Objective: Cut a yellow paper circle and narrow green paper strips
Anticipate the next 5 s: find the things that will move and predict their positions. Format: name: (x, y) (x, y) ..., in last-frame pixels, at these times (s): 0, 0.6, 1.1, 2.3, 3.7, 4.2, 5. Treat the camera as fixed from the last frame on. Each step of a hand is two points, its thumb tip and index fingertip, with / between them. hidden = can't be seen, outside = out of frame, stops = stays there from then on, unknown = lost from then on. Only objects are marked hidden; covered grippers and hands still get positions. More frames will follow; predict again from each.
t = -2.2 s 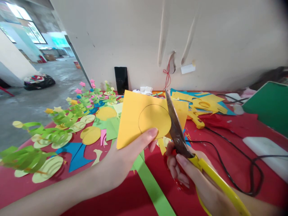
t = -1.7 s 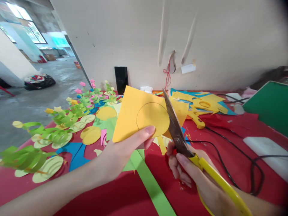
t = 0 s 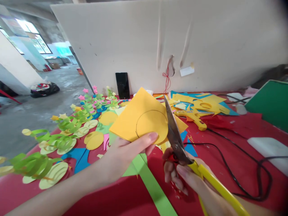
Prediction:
left hand: (155, 132)/(143, 152) (158, 134)/(145, 158) (156, 134)/(149, 149) (159, 136)/(145, 159) (154, 134)/(144, 150) (152, 132)/(141, 148) (153, 133)/(142, 145)
right hand: (172, 161)/(161, 160) (173, 159)/(168, 171) (174, 158)/(169, 166) (175, 161)/(165, 162) (174, 159)/(166, 159) (174, 158)/(167, 160) (174, 159)/(167, 162)

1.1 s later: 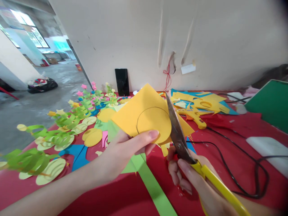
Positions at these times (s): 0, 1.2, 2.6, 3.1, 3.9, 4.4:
left hand: (156, 131)/(149, 147) (159, 134)/(145, 156) (154, 132)/(144, 148) (152, 129)/(140, 145) (153, 131)/(142, 142) (153, 132)/(142, 142)
right hand: (174, 156)/(169, 163) (175, 159)/(164, 160) stops

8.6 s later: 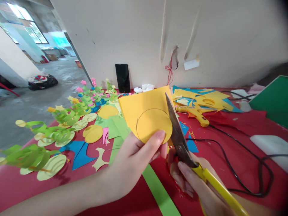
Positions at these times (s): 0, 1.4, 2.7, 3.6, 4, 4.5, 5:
yellow-handled scissors: (184, 155) (183, 155) (184, 150) (185, 151) (182, 151) (181, 149) (184, 154)
left hand: (164, 132)/(163, 158) (160, 130)/(149, 152) (159, 130)/(143, 148) (160, 127)/(155, 144) (160, 127)/(156, 150) (157, 125)/(148, 145) (160, 131)/(150, 155)
right hand: (174, 158)/(170, 166) (174, 161)/(163, 159) (174, 152)/(169, 158) (173, 155)/(168, 161) (171, 155)/(174, 180) (174, 156)/(178, 184) (178, 166)/(169, 161)

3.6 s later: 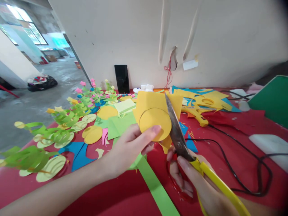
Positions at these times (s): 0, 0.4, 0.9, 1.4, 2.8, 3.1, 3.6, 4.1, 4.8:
left hand: (159, 127)/(154, 144) (159, 127)/(155, 151) (155, 125)/(147, 146) (159, 131)/(148, 155) (160, 131)/(151, 154) (159, 131)/(145, 151) (156, 129)/(141, 146) (156, 128)/(139, 144) (156, 134)/(134, 143)
right hand: (172, 155)/(167, 161) (171, 156)/(173, 180) (173, 156)/(177, 184) (177, 166)/(169, 161) (173, 158)/(170, 163) (173, 157)/(172, 165) (173, 154)/(168, 161) (171, 154)/(167, 159) (173, 157)/(166, 162)

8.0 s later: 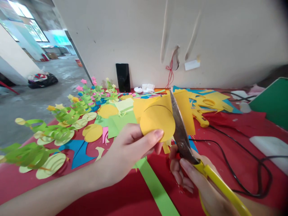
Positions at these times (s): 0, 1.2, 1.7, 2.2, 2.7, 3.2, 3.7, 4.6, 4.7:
left hand: (161, 131)/(155, 157) (156, 130)/(139, 149) (157, 131)/(140, 149) (155, 130)/(137, 145) (153, 126)/(149, 146) (153, 124)/(140, 144) (156, 128)/(140, 144) (155, 129)/(139, 147) (155, 130)/(137, 147)

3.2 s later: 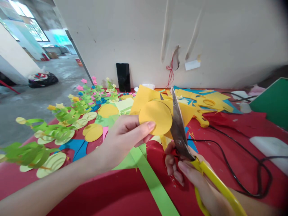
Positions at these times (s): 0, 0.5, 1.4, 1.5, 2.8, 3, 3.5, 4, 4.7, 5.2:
yellow paper with drawn circle: (157, 115) (159, 119) (159, 118) (159, 119) (154, 118) (154, 118) (157, 124) (156, 124) (160, 120) (157, 118)
left hand: (153, 124)/(140, 144) (156, 128)/(140, 144) (155, 128)/(139, 147) (155, 130)/(137, 146) (149, 124)/(133, 140) (148, 125)/(132, 140) (153, 132)/(134, 143) (151, 132)/(132, 144) (165, 131)/(156, 149) (158, 127)/(144, 151)
right hand: (175, 158)/(166, 153) (175, 155)/(166, 152) (176, 154)/(171, 158) (176, 154)/(172, 160) (177, 157)/(166, 157) (176, 159)/(166, 157) (178, 156)/(169, 161) (178, 156)/(171, 164) (180, 156)/(172, 159) (179, 157)/(169, 169)

